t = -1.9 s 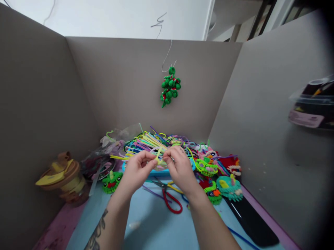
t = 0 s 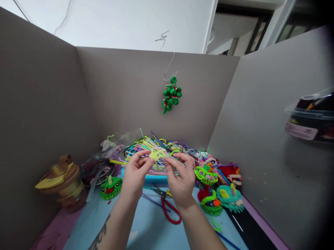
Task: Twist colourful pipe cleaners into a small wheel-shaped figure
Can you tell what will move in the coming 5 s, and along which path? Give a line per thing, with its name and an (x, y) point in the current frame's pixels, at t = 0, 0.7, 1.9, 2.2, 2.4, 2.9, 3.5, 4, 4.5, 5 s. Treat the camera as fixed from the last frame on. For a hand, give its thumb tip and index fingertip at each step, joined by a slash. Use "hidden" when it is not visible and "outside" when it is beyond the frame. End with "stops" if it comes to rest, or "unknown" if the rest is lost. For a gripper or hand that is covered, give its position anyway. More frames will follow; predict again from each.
yellow and purple pipe cleaner wheel: (158, 156) (158, 157) (160, 160) (161, 158) (162, 156) (162, 159) (161, 167) (164, 153) (159, 154) (160, 157)
left hand: (154, 158)/(150, 153) (157, 162)/(151, 158) (159, 164)/(155, 161) (160, 163)/(155, 160) (162, 163)/(157, 161) (162, 167)/(159, 164) (160, 169)/(159, 165) (160, 162)/(159, 159) (159, 161)/(159, 167) (161, 163)/(158, 171)
right hand: (169, 162)/(165, 160) (163, 163)/(158, 158) (164, 165)/(161, 166) (163, 163)/(161, 166) (166, 162)/(162, 165) (164, 163)/(165, 166) (165, 166)/(163, 169) (171, 157)/(168, 161) (164, 162)/(163, 166) (162, 160)/(158, 161)

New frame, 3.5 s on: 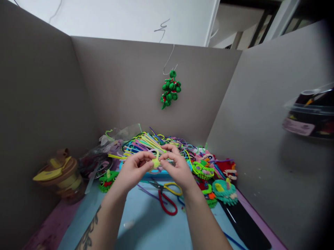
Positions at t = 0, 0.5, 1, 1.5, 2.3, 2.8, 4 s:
yellow and purple pipe cleaner wheel: (157, 161) (161, 148) (155, 149) (156, 151) (154, 149) (153, 150) (154, 154)
left hand: (156, 163)/(155, 160) (156, 156)/(156, 153) (155, 156)/(155, 161) (157, 157)/(154, 165) (153, 155)/(154, 160) (147, 152)/(145, 149) (149, 153)/(146, 156)
right hand: (161, 160)/(160, 163) (167, 152)/(165, 155) (160, 156)/(159, 160) (159, 154)/(155, 156) (160, 155)/(158, 154) (159, 153)/(158, 155) (156, 158)/(157, 156)

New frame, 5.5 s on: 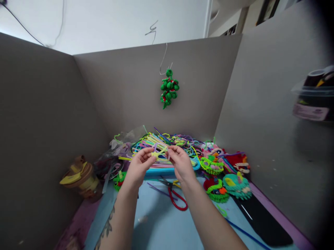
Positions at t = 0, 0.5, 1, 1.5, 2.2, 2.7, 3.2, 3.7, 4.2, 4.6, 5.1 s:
yellow and purple pipe cleaner wheel: (159, 153) (158, 154) (159, 156) (160, 158) (168, 158) (164, 153) (164, 167) (167, 172) (167, 173) (164, 171) (165, 176)
left hand: (157, 157)/(154, 151) (160, 158)/(154, 150) (159, 159)/(154, 153) (161, 161)/(157, 153) (159, 160)/(156, 159) (162, 161)/(157, 162) (164, 163)/(168, 162) (164, 166)/(169, 167) (164, 168)/(165, 173) (161, 162)/(162, 166) (161, 168)/(163, 168)
right hand: (169, 149)/(169, 148) (165, 152)/(165, 152) (167, 149)/(167, 151) (168, 150)/(169, 156) (174, 150)/(176, 151) (173, 148)/(174, 152) (166, 161)/(166, 166) (167, 164)/(169, 168) (166, 166)/(168, 170) (164, 163)/(165, 165) (164, 170)/(166, 173)

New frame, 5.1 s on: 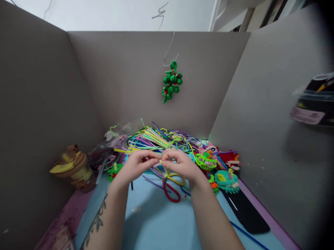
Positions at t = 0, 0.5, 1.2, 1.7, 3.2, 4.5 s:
yellow and purple pipe cleaner wheel: (163, 169) (163, 173) (162, 167) (163, 165) (163, 164) (159, 153)
left hand: (159, 161)/(160, 161) (158, 165)/(161, 167) (157, 161)/(161, 157) (160, 158)/(162, 157) (160, 157)/(161, 157) (150, 149)/(150, 145)
right hand: (162, 163)/(164, 167) (161, 166)/(164, 170) (162, 160)/(165, 164) (163, 156)/(164, 161) (163, 154)/(165, 160) (166, 147)/(168, 152)

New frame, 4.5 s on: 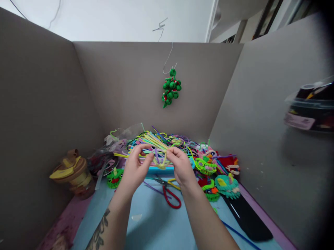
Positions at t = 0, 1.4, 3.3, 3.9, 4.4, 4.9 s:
yellow and purple pipe cleaner wheel: (160, 158) (164, 149) (166, 148) (172, 146) (162, 161) (131, 148)
left hand: (151, 154)/(151, 150) (132, 148)/(137, 144) unknown
right hand: (166, 152)/(168, 157) (173, 147)/(174, 148) (174, 145)/(175, 148) (181, 142)/(181, 146) (166, 153)/(166, 156) (173, 151)/(171, 151)

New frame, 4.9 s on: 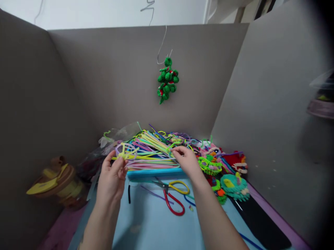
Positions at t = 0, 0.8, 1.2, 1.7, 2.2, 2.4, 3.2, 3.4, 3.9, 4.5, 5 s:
yellow and purple pipe cleaner wheel: (124, 152) (111, 151) (118, 155) (125, 156) (137, 154) (142, 158) (142, 164) (141, 156) (128, 156) (143, 158) (144, 159)
pale yellow pipe cleaner: hidden hidden (162, 138) (178, 109) (150, 143) (143, 153) (134, 166) (148, 154) (147, 166) hidden hidden
left hand: (125, 158)/(116, 151) (111, 157)/(103, 148) (116, 158)/(112, 150) (122, 159)/(118, 151) (136, 162)/(131, 152) (141, 163)/(136, 155) (145, 168)/(145, 162) (139, 163)/(138, 155) (129, 161)/(121, 150) (137, 163)/(136, 157) (140, 164)/(139, 159)
right hand: (173, 152)/(171, 152) (162, 147)/(161, 147) (177, 138)/(177, 139) (190, 122)/(187, 125) (152, 159)/(153, 159) (147, 164)/(149, 164) (153, 166)/(150, 168) (154, 161)/(153, 157) (158, 168)/(153, 168) (152, 163)/(148, 163) (149, 167)/(144, 168)

